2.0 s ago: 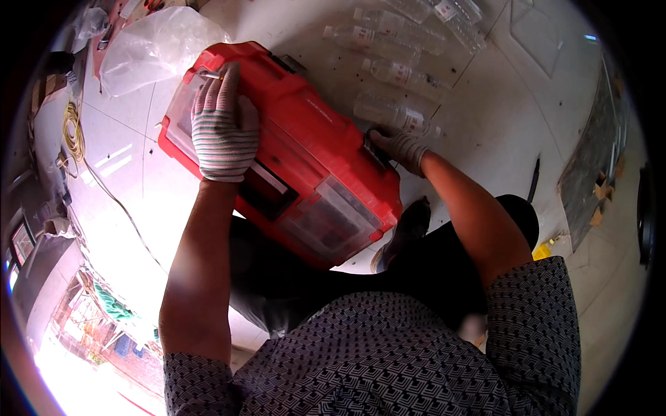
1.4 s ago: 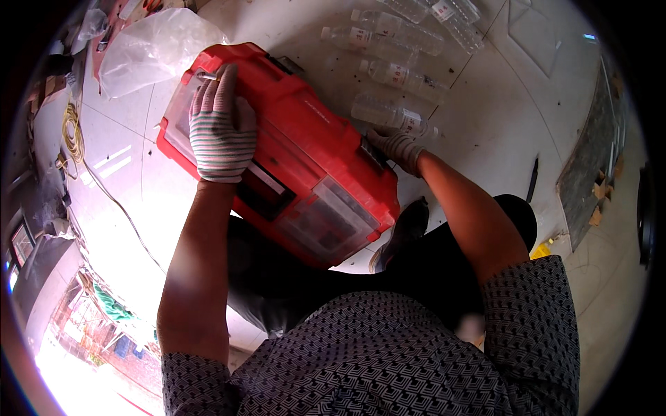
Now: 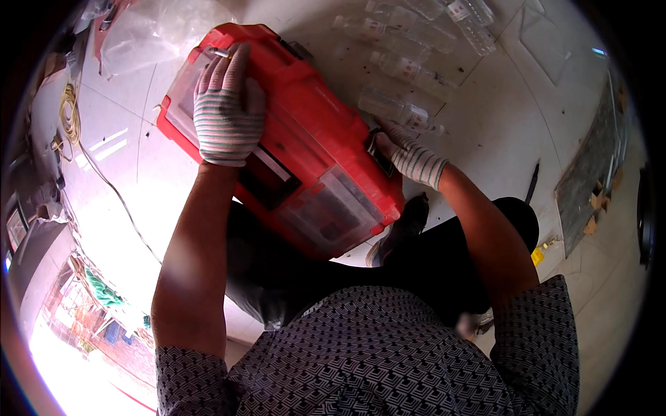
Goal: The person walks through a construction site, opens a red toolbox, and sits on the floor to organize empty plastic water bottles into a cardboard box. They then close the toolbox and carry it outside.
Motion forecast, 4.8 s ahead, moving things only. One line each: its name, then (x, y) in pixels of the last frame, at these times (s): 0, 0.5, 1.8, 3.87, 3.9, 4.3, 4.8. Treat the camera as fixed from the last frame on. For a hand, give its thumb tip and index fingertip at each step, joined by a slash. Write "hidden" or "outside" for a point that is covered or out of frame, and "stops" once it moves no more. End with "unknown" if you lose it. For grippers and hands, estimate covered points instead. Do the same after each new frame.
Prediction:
right hand: (375, 140)/(378, 118) (371, 148)/(380, 114) (325, 70)/(325, 71) (285, 53)/(296, 38) (286, 52)/(296, 39) (286, 48)/(292, 51) (284, 47)/(292, 59)

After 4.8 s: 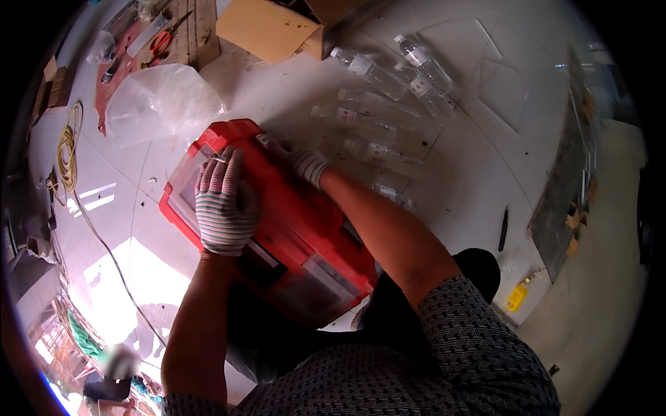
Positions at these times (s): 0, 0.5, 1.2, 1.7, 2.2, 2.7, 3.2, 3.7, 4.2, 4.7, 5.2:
clear plastic water bottle: (383, 154) (383, 154) (375, 167) (373, 167) (353, 146) (359, 136) (347, 130) (265, 39) (330, 16) outside (294, 2)
cigarette: (219, 159) (216, 161) (221, 160) (227, 158) (221, 163) (226, 158) (229, 156) (226, 159) (227, 159) (228, 159) (233, 155)
right hand: (269, 141)/(275, 148) (325, 167)/(329, 157) (374, 173)/(385, 156) (370, 175)/(379, 155) (355, 160)/(367, 147) (349, 149)/(357, 146) (338, 146)/(344, 145) (267, 38)/(268, 51) (328, 6)/(325, 19) outside/(321, 10) (356, 70)/(365, 66)

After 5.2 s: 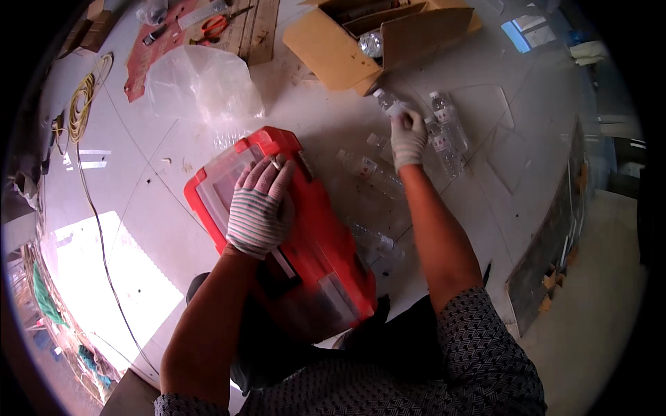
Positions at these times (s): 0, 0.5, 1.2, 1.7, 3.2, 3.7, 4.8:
clear plastic water bottle: (371, 172) (368, 172) (353, 13) (337, 4) stops
clear plastic water bottle: (383, 147) (383, 147) (382, 154) (382, 157) outside stops
clear plastic water bottle: (393, 108) (393, 108) (393, 108) (393, 108) (393, 108) (398, 119) outside
right hand: (388, 115)/(395, 113) (372, 188)/(380, 168) (333, 25)/(331, 34) (392, 145)/(404, 134) (395, 59)/(406, 55) (414, 147)/(426, 129) outside/(373, 3)

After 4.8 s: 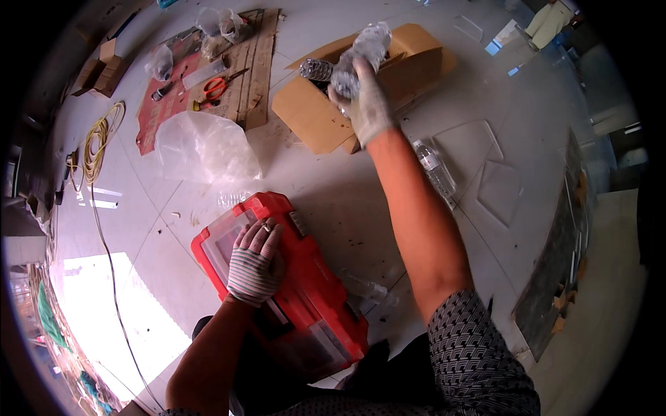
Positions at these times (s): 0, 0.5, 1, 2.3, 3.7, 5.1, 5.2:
clear plastic water bottle: (360, 60) (344, 74) stops
clear plastic water bottle: (425, 197) (425, 197) (422, 195) (368, 45) stops
clear plastic water bottle: (435, 170) (435, 170) (435, 170) (435, 170) (417, 180) (388, 88) (392, 88)
right hand: (359, 61)/(348, 68) (415, 150)/(427, 145) (423, 210)/(433, 200) (400, 140)/(408, 139) (405, 195)/(414, 187) (370, 81)/(385, 96) (371, 88)/(391, 97)

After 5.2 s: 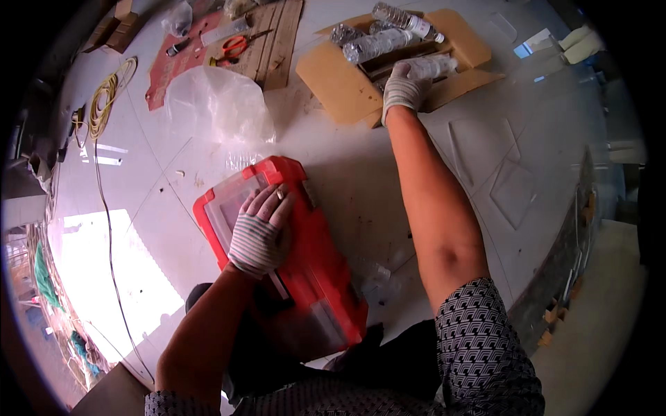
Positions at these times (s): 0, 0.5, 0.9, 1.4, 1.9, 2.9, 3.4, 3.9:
clear plastic water bottle: (376, 270) (376, 270) (367, 269) (370, 224) (350, 67) (419, 84) (439, 67) (391, 79)
right hand: (406, 63)/(424, 77) (373, 117)/(379, 114) (368, 282)/(375, 260) (365, 235)/(370, 225) (344, 53)/(337, 63) (413, 76)/(414, 85) (411, 65)/(445, 72) (416, 64)/(445, 63)

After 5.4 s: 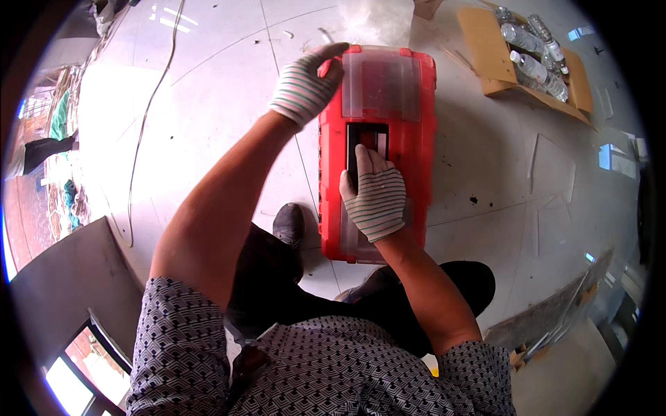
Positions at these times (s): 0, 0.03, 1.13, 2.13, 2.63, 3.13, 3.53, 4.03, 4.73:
red plastic toolbox: (377, 154) (377, 154) (378, 155) (378, 152) (392, 181) (425, 254) (424, 294) (398, 329) (419, 319)
cigarette: (324, 35) (311, 36) (240, 32) (285, 54) (218, 184) hidden hidden hidden hidden
left hand: (339, 63)/(345, 49) (329, 64)/(335, 49) (272, 52)/(281, 38) (303, 87)/(308, 74) (236, 198)/(239, 184) (179, 280)/(185, 273) (164, 285)/(177, 276) (143, 318)/(153, 309) (86, 279)/(97, 269)
right hand: (350, 174)/(365, 147) (350, 174)/(365, 146) (351, 148)/(376, 144) (381, 135)/(383, 155) (401, 174)/(405, 196) (425, 274)/(430, 286) (417, 327)/(424, 327) (395, 378)/(406, 368) (392, 391)/(418, 367)

